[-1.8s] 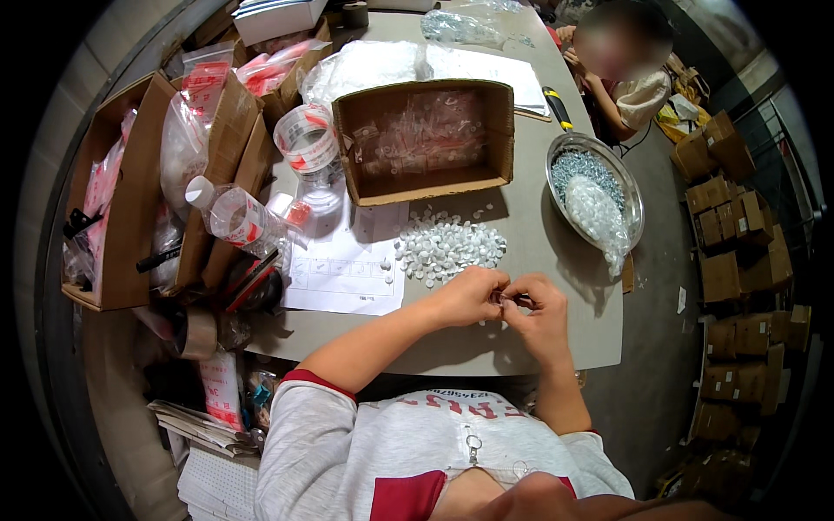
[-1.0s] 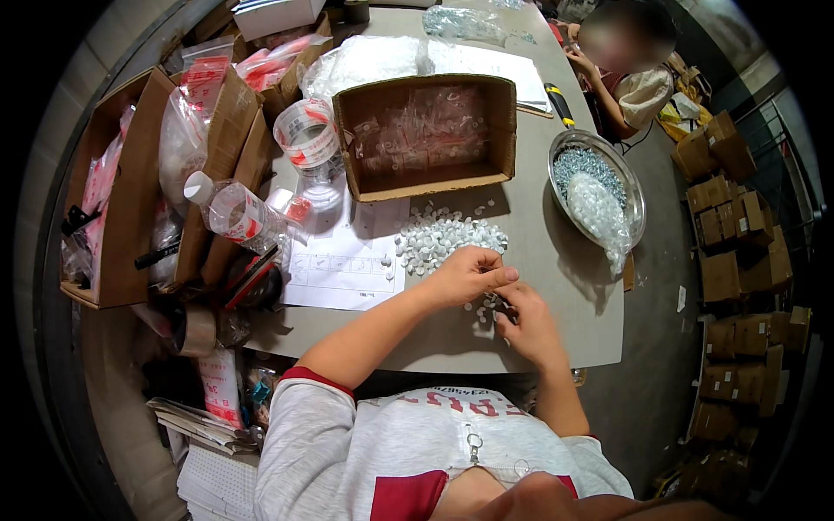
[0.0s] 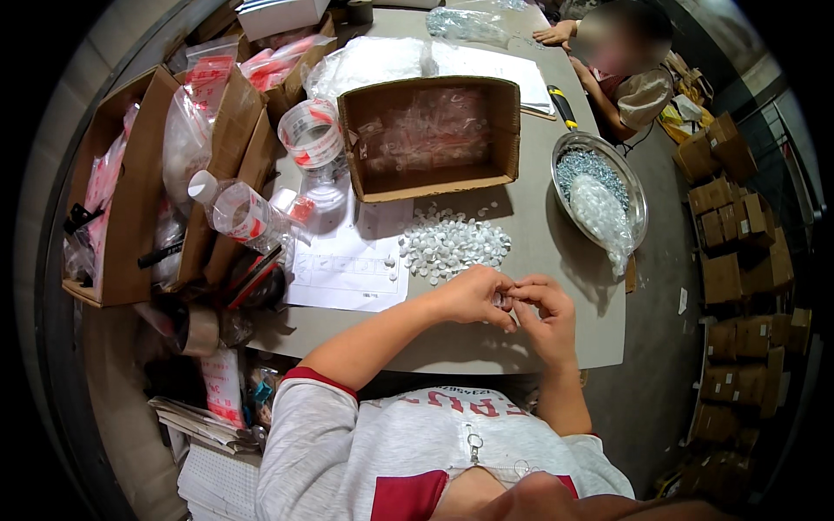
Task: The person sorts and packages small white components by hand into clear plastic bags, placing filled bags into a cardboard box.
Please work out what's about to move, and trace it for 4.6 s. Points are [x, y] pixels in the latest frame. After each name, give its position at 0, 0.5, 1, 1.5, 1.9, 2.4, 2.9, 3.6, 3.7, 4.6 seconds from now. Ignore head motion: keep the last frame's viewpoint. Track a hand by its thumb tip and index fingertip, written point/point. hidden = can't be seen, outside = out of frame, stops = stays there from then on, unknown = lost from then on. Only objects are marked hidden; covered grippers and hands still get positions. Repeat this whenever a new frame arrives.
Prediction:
small clear plastic bag: [502, 301] [517, 297] [524, 307] [626, 325] hidden hidden hidden hidden hidden hidden
small clear plastic bag: hidden hidden hidden hidden [446, 142] [439, 211] [487, 271] [485, 270] [477, 260] [489, 280]
left hand: [510, 329]/[505, 309] [517, 302]/[517, 291] [519, 295]/[517, 285] [450, 146]/[447, 139] [441, 142]/[445, 132] [458, 208]/[453, 206] [501, 289]/[489, 282] [504, 286]/[487, 284] [499, 272]/[485, 274] [497, 298]/[481, 286]
right hand: [510, 308]/[510, 293] [525, 306]/[530, 302] [535, 304]/[536, 300] [633, 316]/[635, 318] [541, 317]/[545, 299] [492, 316]/[488, 306] [513, 306]/[514, 297] [503, 300]/[503, 287] [482, 316]/[484, 296] [508, 309]/[504, 301]

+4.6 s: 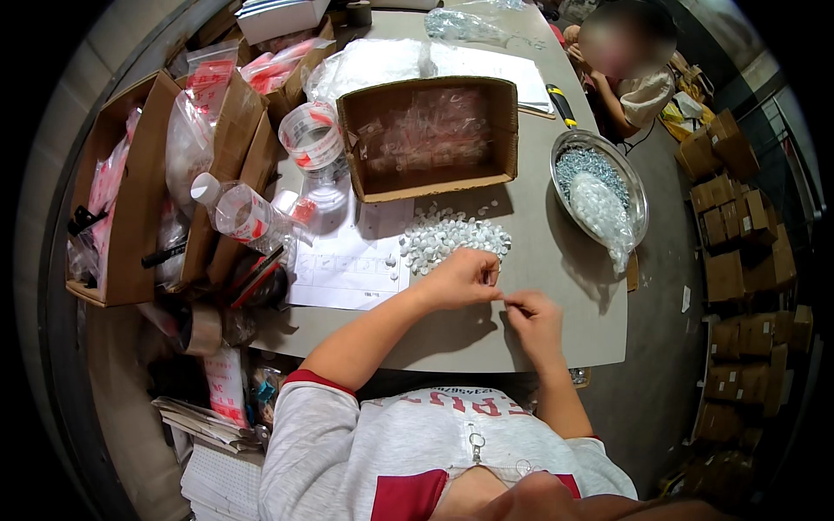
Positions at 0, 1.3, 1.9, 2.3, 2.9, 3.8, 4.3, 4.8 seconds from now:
small clear plastic bag: [491, 279] [514, 304] [546, 311] [626, 329] hidden hidden hidden hidden
small clear plastic bag: hidden hidden hidden hidden hidden [478, 241] [477, 258] [486, 271]
left hand: [498, 297]/[483, 285] [512, 306]/[519, 288] [515, 274]/[521, 265] [436, 146]/[436, 134] [424, 135]/[431, 120] [483, 242]/[481, 240] [495, 265]/[488, 267] [507, 292]/[487, 273]
right hand: [510, 308]/[506, 300] [517, 309]/[524, 306] [557, 308]/[557, 306] [630, 329]/[630, 329] [629, 320]/[633, 316] [515, 316]/[515, 290] [516, 312]/[519, 296] [517, 317]/[520, 301]

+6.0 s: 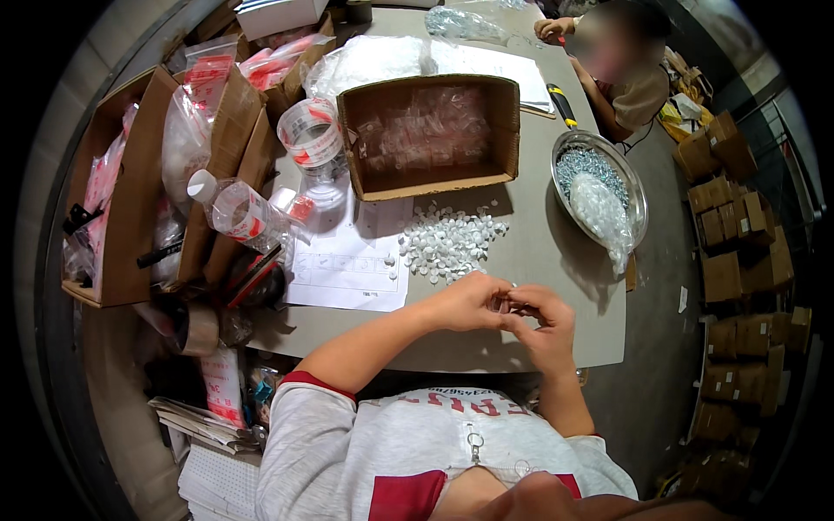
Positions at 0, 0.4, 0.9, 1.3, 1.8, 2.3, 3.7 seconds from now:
small clear plastic bag: [504, 305] [482, 268] [498, 298] [500, 303] [509, 304] [523, 312] hidden
left hand: [512, 325]/[504, 312] [509, 283]/[485, 282] [512, 319]/[493, 307] [511, 330]/[496, 316] [516, 313]/[515, 295] [512, 295]/[509, 286] [436, 139]/[438, 134]
right hand: [511, 311]/[515, 295] [517, 299]/[514, 280] [526, 303]/[524, 289] [520, 312]/[519, 292] [520, 313]/[524, 308] [535, 308]/[538, 304] [491, 308]/[485, 283]

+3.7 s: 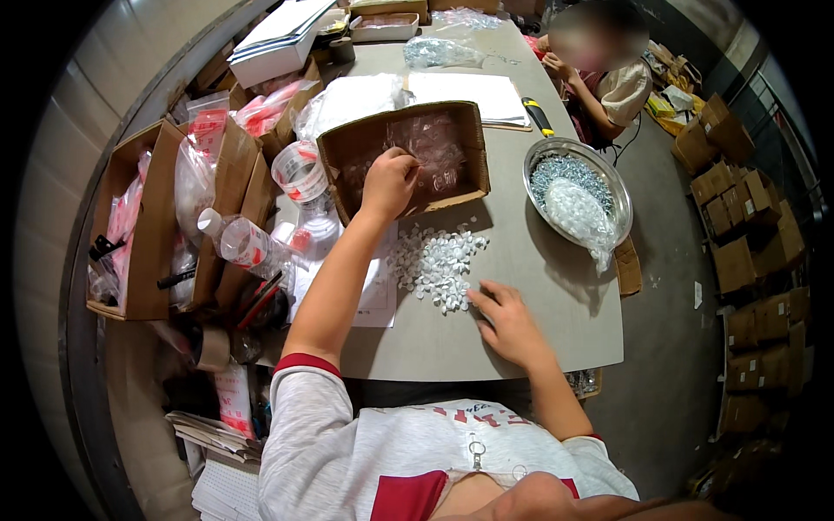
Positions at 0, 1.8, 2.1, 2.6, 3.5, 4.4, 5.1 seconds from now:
small clear plastic bag: [417, 171] [466, 259] [475, 271] [491, 299] [475, 279] [480, 285] [494, 312]
bunch of small white components: [453, 298] [453, 298] [453, 298] [462, 302] [475, 307] [481, 312] hidden
left hand: [415, 166]/[416, 162] [479, 262]/[469, 266] [487, 276]/[483, 273] [504, 317]/[495, 298] [502, 285]/[480, 289] [504, 298]/[482, 295] [504, 330]/[496, 318]
right hand: [481, 320]/[472, 295] [519, 317]/[519, 308] [522, 321]/[519, 311] [517, 302]/[514, 291] [504, 320]/[498, 298] [516, 319]/[514, 308] [501, 314]/[500, 303]

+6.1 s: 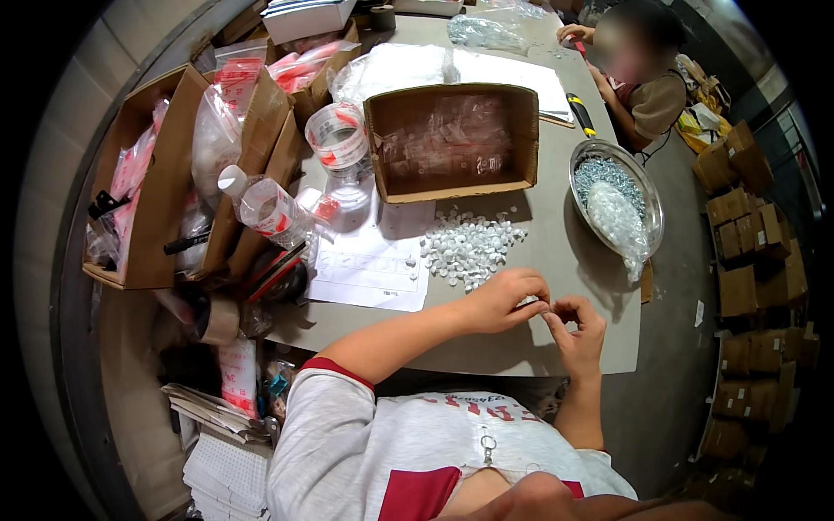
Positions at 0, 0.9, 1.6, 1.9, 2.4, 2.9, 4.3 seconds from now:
small clear plastic bag: [541, 309] [534, 311] [542, 310] [549, 321] [634, 331] hidden hidden
left hand: [541, 310]/[540, 302] [537, 317]/[540, 308] [542, 311]/[538, 305] [538, 306]/[538, 299] [486, 164]/[493, 160] [474, 147]/[479, 141] [524, 263]/[518, 263]
right hand: [547, 314]/[552, 309] [546, 315]/[550, 313] [549, 312]/[552, 313] [567, 314]/[569, 313] [640, 326]/[641, 325] [645, 326]/[646, 322] [532, 309]/[530, 299]

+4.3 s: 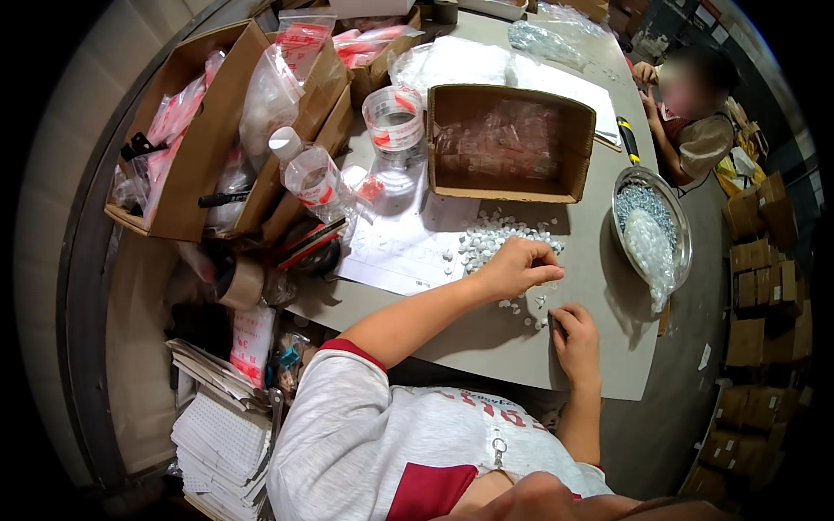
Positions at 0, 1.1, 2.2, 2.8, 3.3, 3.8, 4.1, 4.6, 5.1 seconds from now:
small clear plastic bag: [541, 263] [552, 313] [547, 283] [550, 321] [569, 327] [570, 322] [565, 328] [607, 338] hidden
left hand: [557, 276]/[551, 275] [555, 334]/[558, 320] [559, 303]/[544, 294] [549, 342]/[562, 331] [561, 355]/[554, 341] [573, 323]/[572, 309] [571, 319]/[567, 311] [558, 288]/[558, 278] [522, 172]/[527, 171]
right hand: [555, 322]/[555, 313] [557, 324]/[557, 311] [544, 333]/[544, 322] [553, 327]/[554, 318] [553, 340]/[552, 324] [576, 327]/[581, 323] [575, 323]/[580, 319] [619, 336]/[620, 335] [657, 352]/[657, 350]

